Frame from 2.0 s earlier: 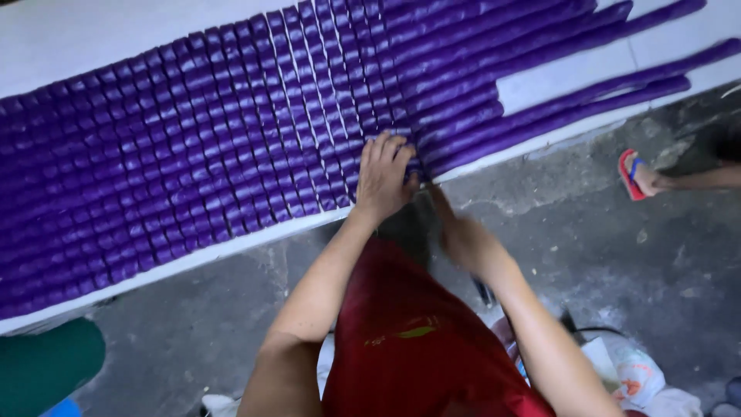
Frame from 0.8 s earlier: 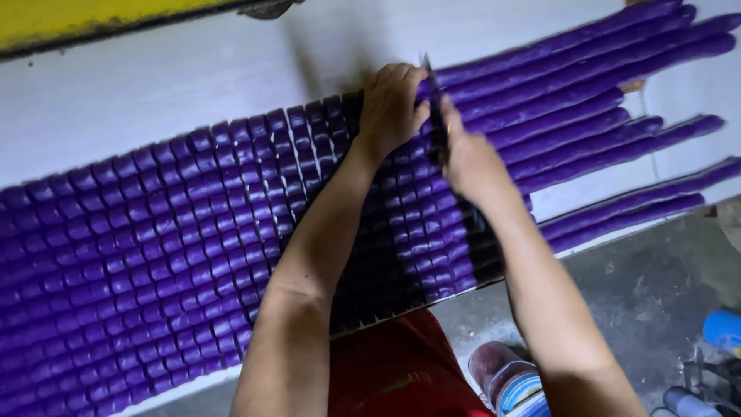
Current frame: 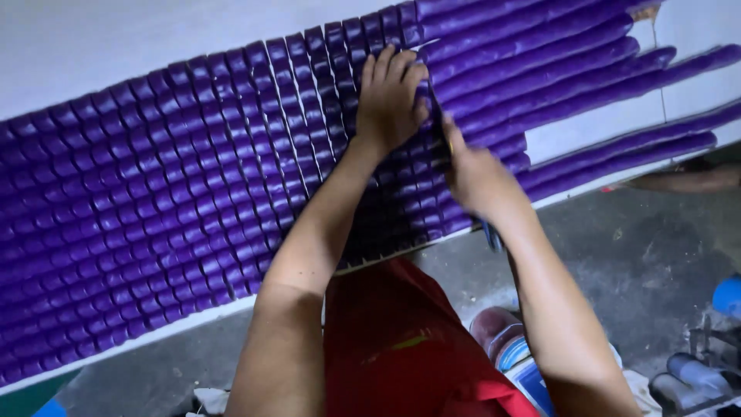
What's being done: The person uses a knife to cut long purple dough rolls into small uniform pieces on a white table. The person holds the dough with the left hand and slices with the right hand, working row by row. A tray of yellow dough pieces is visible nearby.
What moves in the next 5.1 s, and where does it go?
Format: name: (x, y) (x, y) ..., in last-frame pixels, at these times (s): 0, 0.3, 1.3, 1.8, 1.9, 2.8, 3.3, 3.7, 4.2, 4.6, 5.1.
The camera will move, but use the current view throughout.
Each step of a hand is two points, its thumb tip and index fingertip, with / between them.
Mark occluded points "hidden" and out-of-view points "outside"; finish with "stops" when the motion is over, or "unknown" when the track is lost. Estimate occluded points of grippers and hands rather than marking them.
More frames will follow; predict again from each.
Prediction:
long knife with dark blue handle: (455, 159) (464, 205) (506, 167) (450, 67) (451, 68) (461, 100) (471, 167) (486, 228) (502, 280) (530, 163) (465, 63)
left hand: (422, 98)/(424, 75) (439, 167)/(441, 148) (452, 229)/(454, 212) (417, 72)/(418, 44) (433, 28)/outside (422, 21)/(429, 2) (430, 83)/(437, 60) (441, 148)/(445, 127) (461, 225)/(464, 203) (465, 225)/(465, 202) (431, 45)/(437, 18)
right hand: (458, 176)/(446, 109) (460, 220)/(454, 171) (503, 191)/(514, 147) (446, 93)/(449, 35) (455, 95)/(459, 30) (463, 117)/(455, 55) (478, 196)/(467, 131) (484, 228)/(475, 178) (487, 285)/(482, 235) (529, 190)/(545, 138) (471, 90)/(474, 23)

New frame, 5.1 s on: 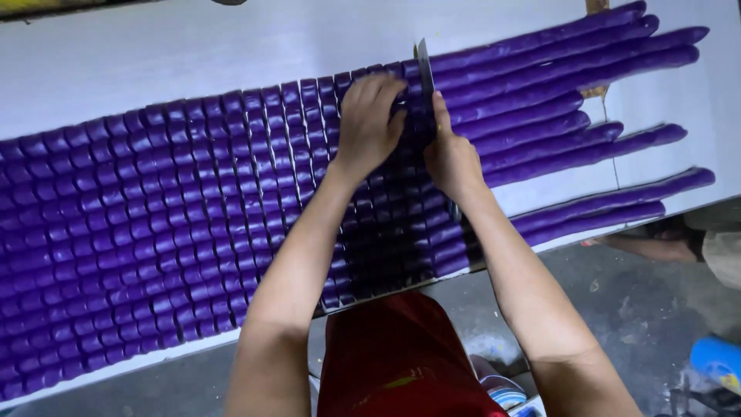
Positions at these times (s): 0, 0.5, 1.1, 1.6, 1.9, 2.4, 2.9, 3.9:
long knife with dark blue handle: (433, 125) (426, 97) (446, 201) (464, 287) (472, 308) (478, 197) (445, 121) (464, 213)
left hand: (400, 109)/(405, 87) (410, 86)/(412, 68) (418, 143)/(420, 125) (426, 201)/(431, 181) (440, 274)/(443, 249) (437, 254)/(436, 234) (428, 84)/(419, 66) (431, 139)/(436, 120)
right hand: (438, 149)/(442, 91) (435, 108)/(429, 55) (454, 223)/(442, 160) (469, 313)/(461, 262) (465, 318)/(463, 269) (478, 216)/(487, 168) (445, 145)/(451, 86) (473, 235)/(460, 171)

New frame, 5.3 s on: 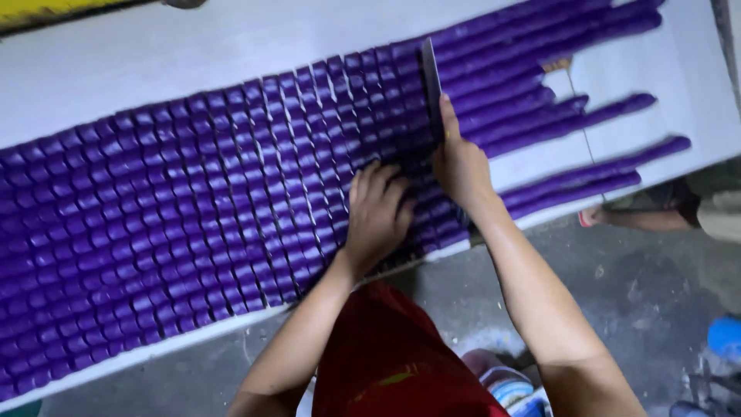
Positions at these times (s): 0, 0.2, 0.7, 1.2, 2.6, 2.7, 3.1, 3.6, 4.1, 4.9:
long knife with dark blue handle: (441, 127) (425, 99) (420, 93) (436, 148) (516, 310) (541, 272) (451, 120) (441, 103) (449, 115) (466, 194)
left hand: (412, 203)/(410, 182) (389, 131)/(384, 114) (405, 68)/(401, 47) (403, 91)/(408, 88) (438, 236)/(440, 215) (440, 239)/(441, 218) (442, 242)/(442, 219) (413, 85)/(411, 55) (416, 60)/(415, 41) (436, 134)/(438, 117)
right hand: (442, 149)/(445, 97) (426, 122)/(426, 70) (424, 102)/(416, 48) (452, 169)/(430, 108) (513, 332)/(508, 287) (541, 293)/(549, 245) (450, 141)/(454, 93) (442, 118)/(446, 72) (448, 113)/(434, 66) (473, 203)/(454, 162)

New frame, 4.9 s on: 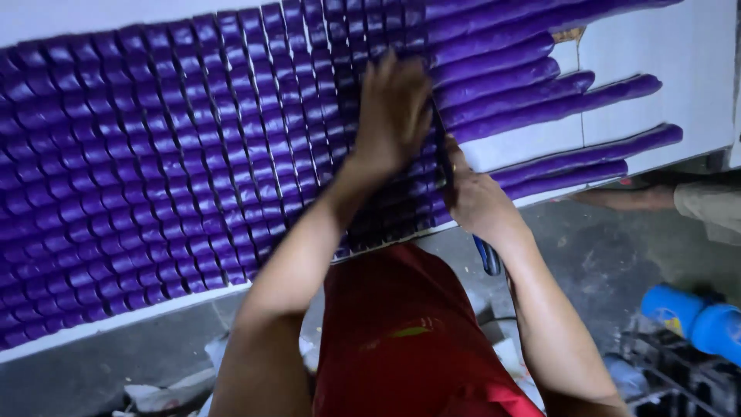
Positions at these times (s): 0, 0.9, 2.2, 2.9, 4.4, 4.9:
long knife with dark blue handle: (452, 180) (462, 240) (451, 61) (461, 99) (485, 279) (545, 232)
left hand: (425, 107)/(429, 86) (434, 221)/(439, 199) outside (434, 49)/(443, 29) (447, 210)/(451, 188) (464, 214)/(465, 191)
right hand: (458, 191)/(442, 143) (455, 246)/(455, 196) (447, 76)/(460, 12) (460, 111)/(457, 45) (487, 300)/(480, 252) (540, 253)/(556, 193)

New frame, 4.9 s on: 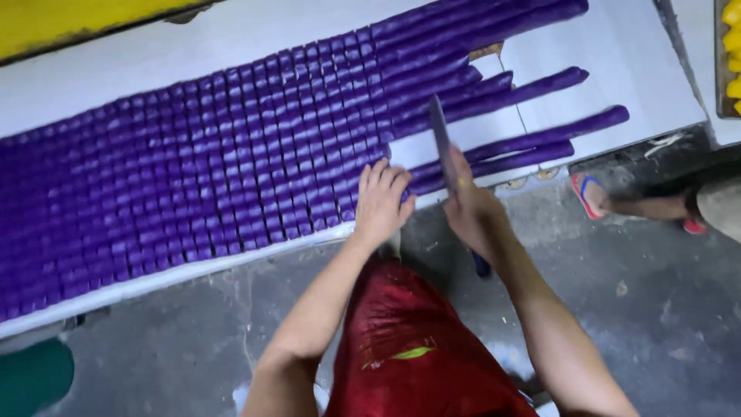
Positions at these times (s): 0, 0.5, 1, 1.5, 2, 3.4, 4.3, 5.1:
long knife with dark blue handle: (452, 182) (391, 67) (388, 67) (403, 94) (409, 136) (434, 128) (403, 63) (419, 112)
left hand: (414, 200)/(410, 178) (386, 160)/(381, 139) (376, 49)/(373, 26) (375, 53)/(373, 29) (390, 101)/(386, 78) (408, 198)/(408, 174) (387, 42)/(385, 23) (400, 85)/(395, 62)
right hand: (452, 202)/(452, 147) (388, 77)/(386, 40) (387, 70)/(381, 29) (404, 98)/(397, 62) (411, 145)/(403, 105) (430, 152)/(426, 95) (398, 60)/(396, 22) (422, 113)/(407, 72)

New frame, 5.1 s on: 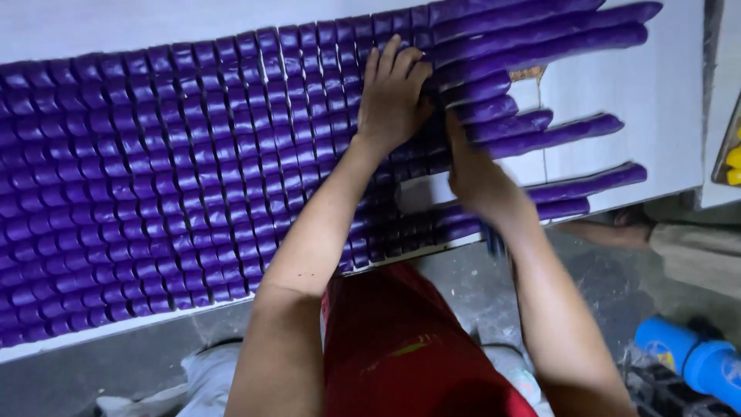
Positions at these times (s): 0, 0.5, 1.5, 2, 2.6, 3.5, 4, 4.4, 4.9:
long knife with dark blue handle: (457, 162) (468, 226) (510, 257) (462, 71) (459, 51) (477, 187) (480, 240) (467, 217) (599, 326)
left hand: (428, 101)/(429, 71) (433, 166)/(439, 140) (436, 232)/(440, 210) (417, 156)/(417, 132) (436, 29)/(438, 1) (451, 145)/(458, 124) (444, 167)/(452, 142) (449, 237)/(453, 200) (452, 248)/(448, 208)
right hand: (463, 168)/(449, 101) (461, 235)/(453, 177) (499, 278)/(508, 259) (462, 91)/(477, 27) (458, 61)/outside (469, 200)/(469, 148) (482, 259)/(475, 207) (462, 238)/(467, 188) (595, 351)/(611, 295)

